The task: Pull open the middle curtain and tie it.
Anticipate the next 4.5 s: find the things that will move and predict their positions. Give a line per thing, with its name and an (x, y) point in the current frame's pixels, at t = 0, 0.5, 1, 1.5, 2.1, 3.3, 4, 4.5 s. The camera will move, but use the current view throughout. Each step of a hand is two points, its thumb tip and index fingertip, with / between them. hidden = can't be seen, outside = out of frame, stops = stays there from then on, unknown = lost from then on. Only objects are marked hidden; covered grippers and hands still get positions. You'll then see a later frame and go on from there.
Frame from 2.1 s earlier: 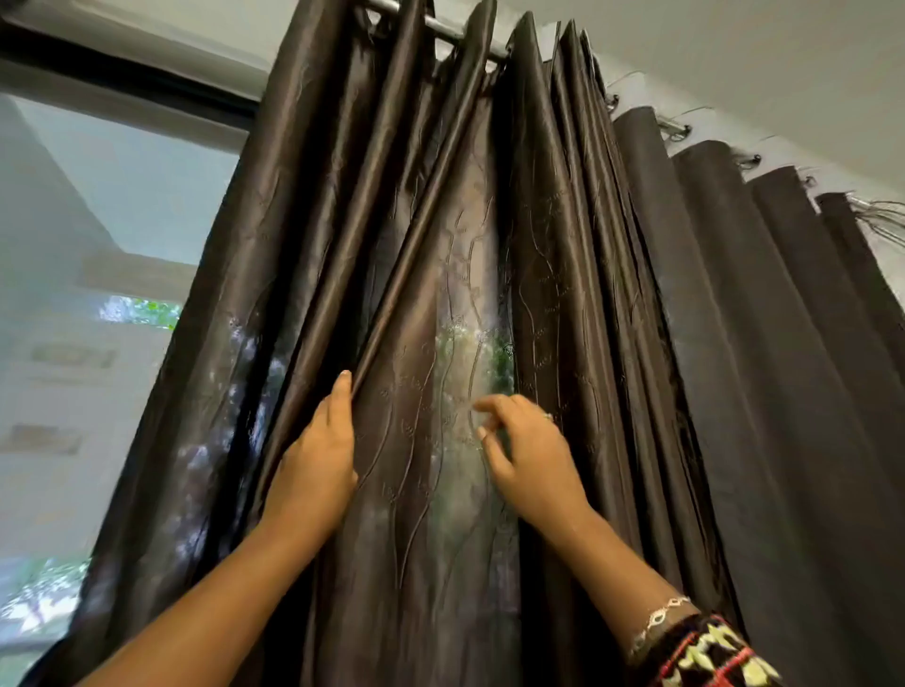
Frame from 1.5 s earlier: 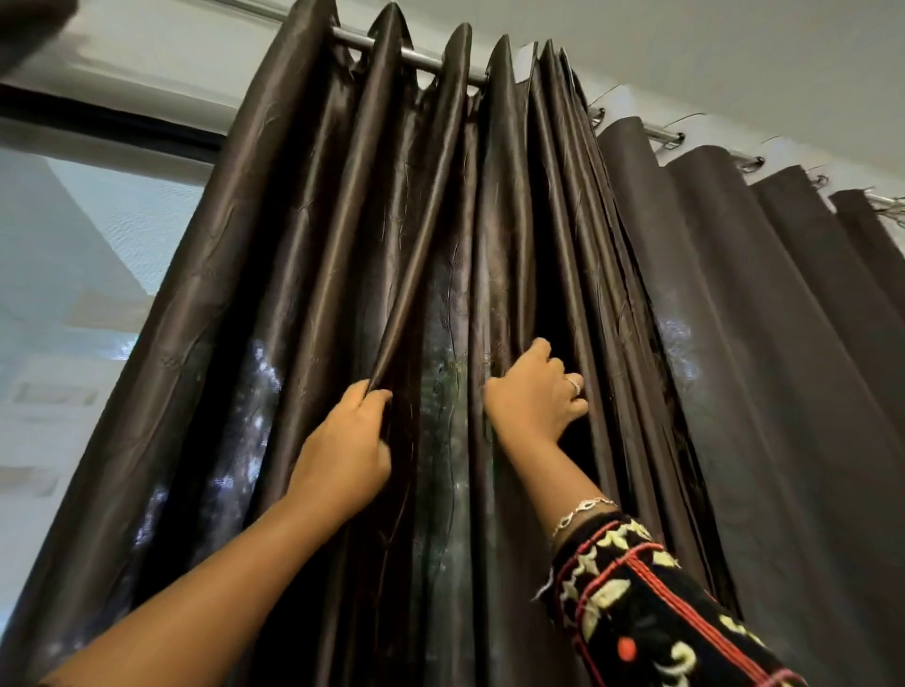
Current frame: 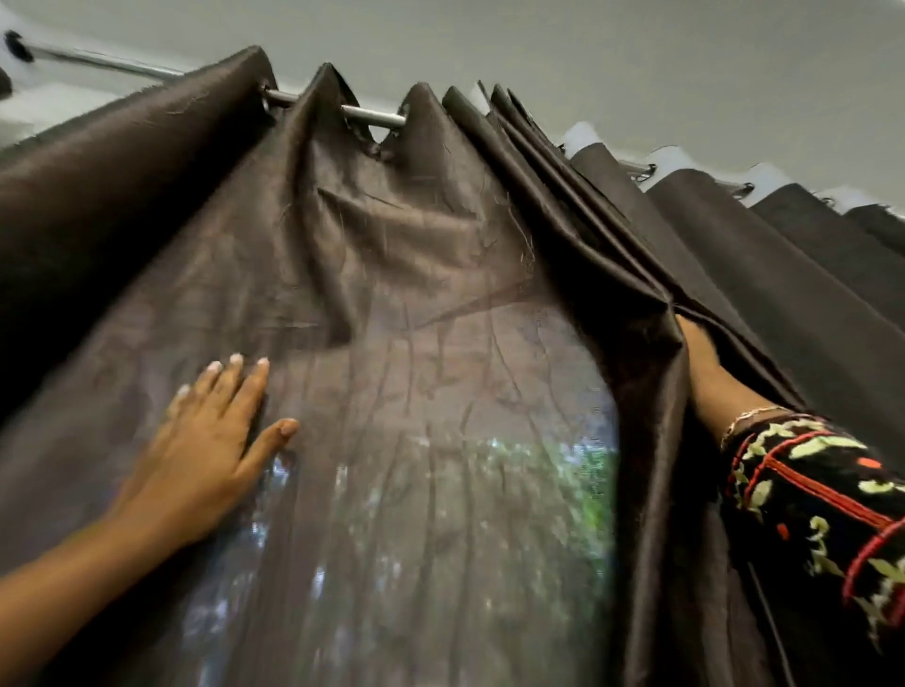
shiny brown eyelet curtain: (325, 411) (429, 404) (501, 399) (321, 419) (219, 422) (10, 414) (94, 442) (120, 448)

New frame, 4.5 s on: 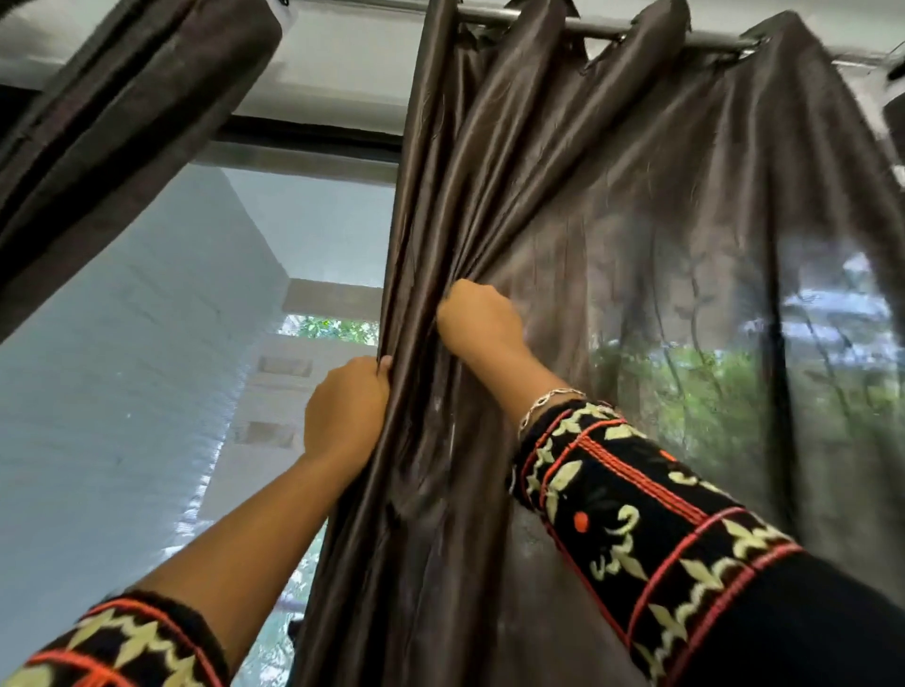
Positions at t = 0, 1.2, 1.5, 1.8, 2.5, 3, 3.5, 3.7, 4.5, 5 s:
shiny brown eyelet curtain: (580, 368) (589, 373) (583, 345) (588, 351) (596, 355) (556, 338) (434, 308) (370, 291) (532, 338) (502, 438)
left hand: (383, 351)/(377, 397) (357, 355)/(349, 395) (374, 361)/(367, 402) (395, 354)/(390, 401) (404, 364)/(400, 407) (392, 364)/(385, 402) (323, 357)/(338, 350) (286, 360)/(305, 307) (550, 416)/(564, 355) (466, 502)/(470, 423)
right hand: (456, 299)/(457, 301) (654, 396)/(655, 366) (591, 371)/(602, 333) (548, 364)/(555, 334) (884, 409)/outside (726, 395)/(713, 375) (414, 350)/(418, 342) (315, 332)/(319, 321) (573, 425)/(584, 374) (580, 476)/(590, 427)

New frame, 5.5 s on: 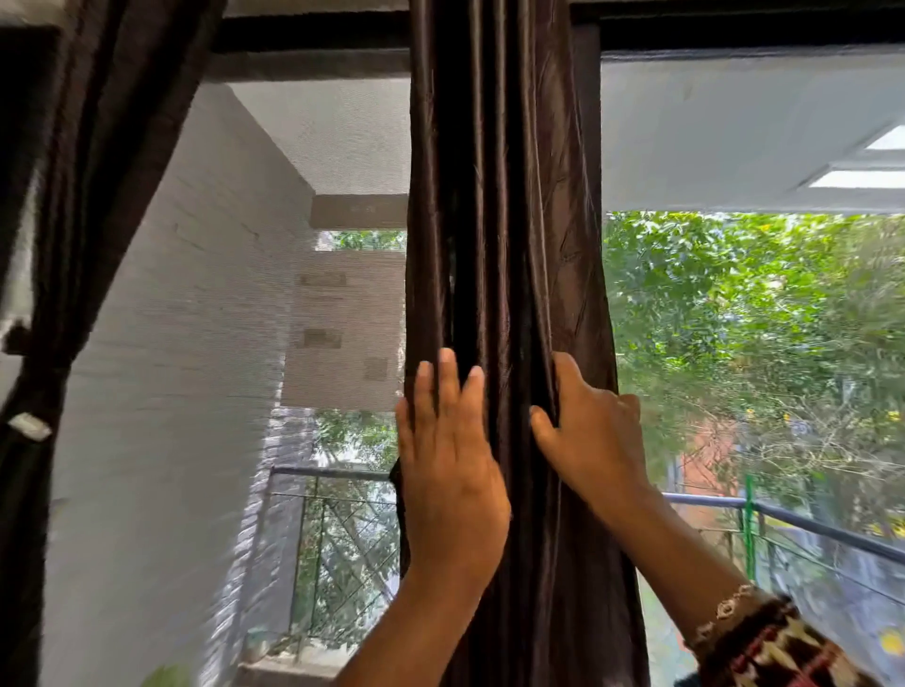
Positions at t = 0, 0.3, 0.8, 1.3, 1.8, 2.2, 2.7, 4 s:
shiny brown eyelet curtain: (506, 340) (509, 349) (450, 383) (425, 419) (431, 437) (440, 431) (434, 445) (423, 459)
left hand: (481, 453)/(479, 375) (534, 499)/(535, 423) (489, 527)/(441, 494) (444, 570)/(452, 563) (461, 590)/(465, 591) (430, 571)/(431, 563) (439, 647)/(426, 591) (383, 618)/(381, 570)
right hand: (531, 396)/(542, 359) (553, 429)/(563, 393) (573, 506)/(561, 502) (493, 512)/(486, 516) (461, 486)/(465, 523) (474, 490)/(480, 514) (476, 494)/(474, 532) (436, 514)/(441, 541)

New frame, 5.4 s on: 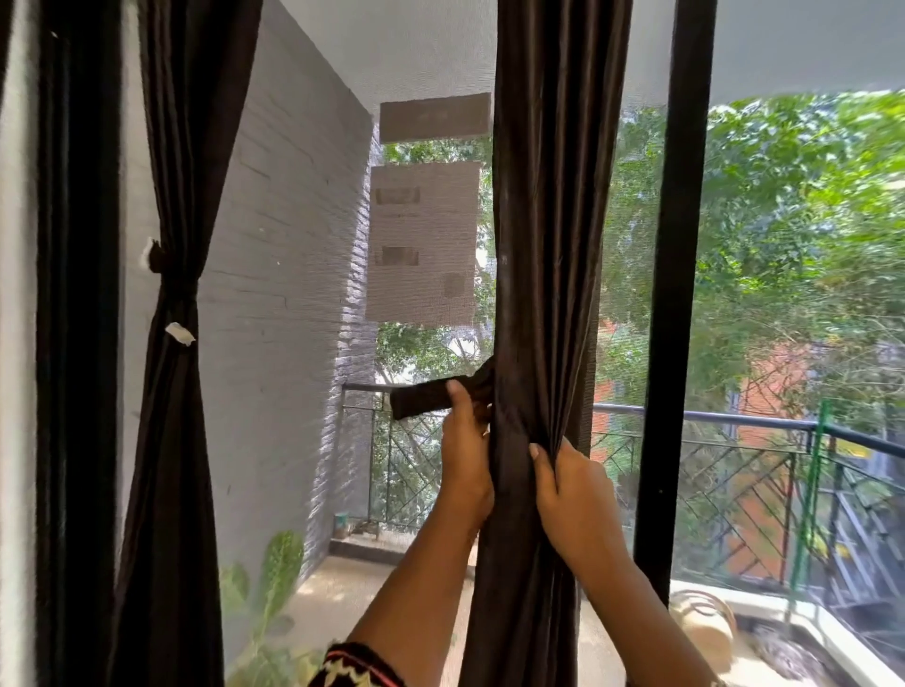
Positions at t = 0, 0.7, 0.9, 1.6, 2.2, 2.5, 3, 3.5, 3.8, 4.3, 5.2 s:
shiny brown eyelet curtain: (542, 340) (533, 336) (531, 332) (515, 326) (496, 328) (486, 326) (476, 334) (500, 313) (518, 306) (544, 309) (530, 279)
dark brown fabric tie strap: (441, 394) (426, 385) (422, 385) (429, 387) (437, 393) (431, 395) (518, 382) (552, 384) (551, 365) (540, 386) (540, 368)
left hand: (462, 380)/(506, 383) (485, 383)/(492, 385) (480, 383)/(487, 388) (484, 383)/(499, 384) (508, 394)/(518, 393) (500, 392)/(512, 393) (490, 393)/(501, 392) (503, 414)/(468, 360) (501, 427)/(486, 358) (509, 392)/(525, 368) (518, 354)/(523, 351)
right hand: (533, 442)/(527, 444) (569, 418)/(589, 383) (568, 378)/(580, 359) (531, 421)/(542, 372) (503, 470)/(495, 442) (507, 478)/(546, 459) (533, 465)/(542, 405) (584, 413)/(567, 405) (547, 396)/(549, 347) (548, 409)/(543, 341) (571, 378)/(546, 360)

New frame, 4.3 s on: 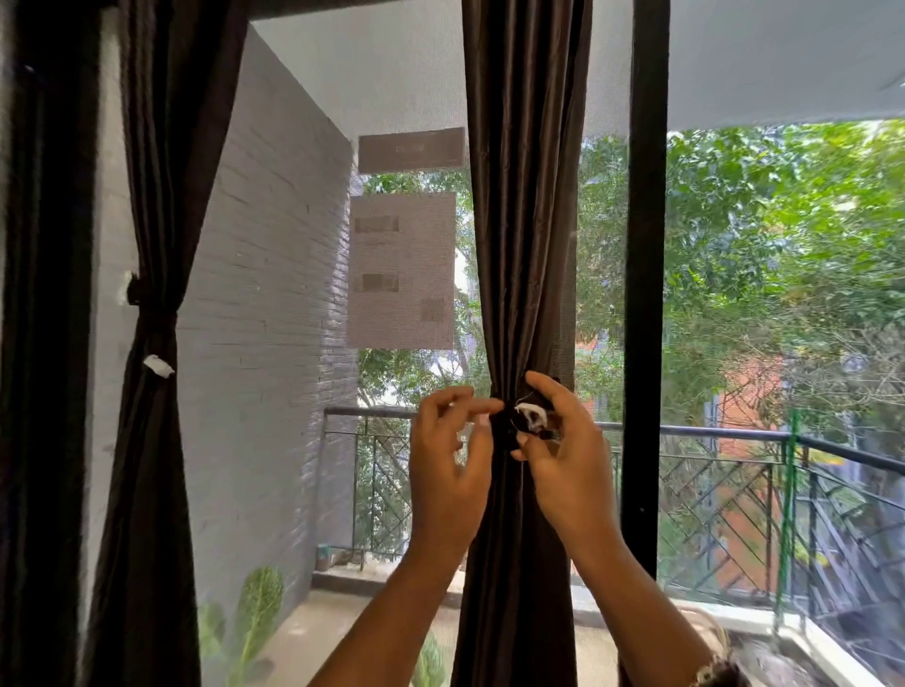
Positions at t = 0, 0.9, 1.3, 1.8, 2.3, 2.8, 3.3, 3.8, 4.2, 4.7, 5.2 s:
shiny brown eyelet curtain: (520, 340) (507, 311) (501, 293) (482, 323) (482, 326) (475, 326) (496, 322) (496, 322) (505, 218) (507, 216) (508, 343)
dark brown fabric tie strap: (518, 418) (514, 404) (499, 372) (476, 393) (481, 405) (475, 420) (485, 411) (490, 413) (492, 400) stops
left hand: (490, 421)/(505, 396) (498, 381)/(503, 379) (501, 387)/(488, 380) (469, 374)/(466, 381) (464, 372)/(470, 384) (470, 382)/(456, 400) (456, 390)/(461, 381) (439, 403)/(444, 402) (511, 300)/(473, 250) (514, 331)/(491, 301) (526, 542)/(498, 464)
right hand: (529, 435)/(522, 369) (550, 405)/(525, 389) (523, 344)/(502, 335) (496, 416)/(475, 386) (494, 409)/(479, 401) (483, 442)/(475, 443) (494, 429)/(508, 433) (519, 439)/(528, 448) (512, 275)/(517, 297) (497, 295)/(525, 279) (503, 496)/(541, 442)

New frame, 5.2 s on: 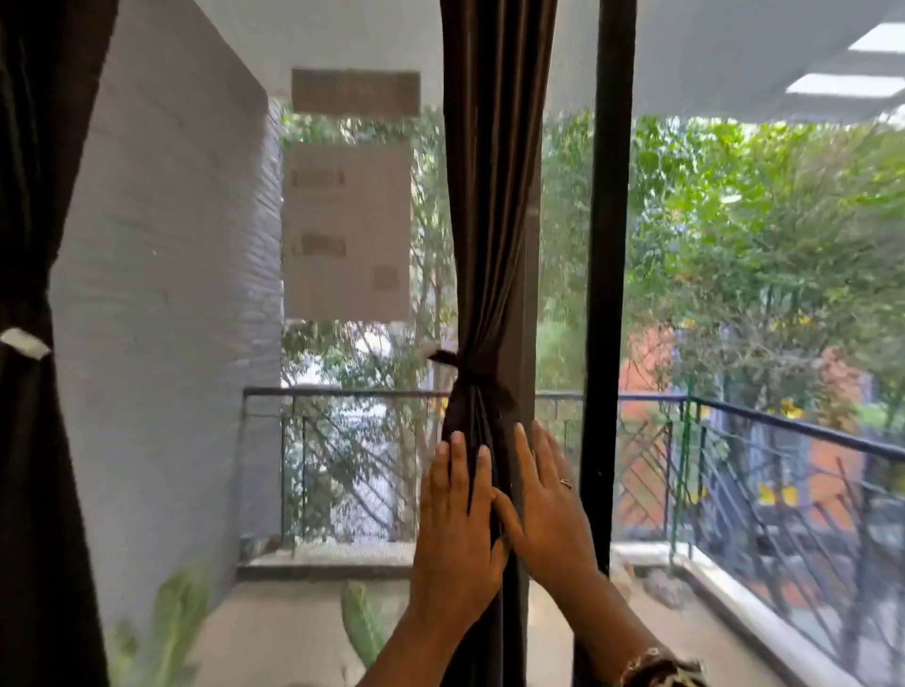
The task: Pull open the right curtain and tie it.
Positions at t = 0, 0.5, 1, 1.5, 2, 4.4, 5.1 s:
shiny brown eyelet curtain: (484, 312) outside stops
shiny brown eyelet curtain: hidden outside outside outside outside hidden (759, 52)
left hand: (511, 523)/(482, 444) outside/(545, 637) outside outside outside unknown
right hand: (488, 478)/(526, 417) outside/(630, 629) outside outside outside unknown

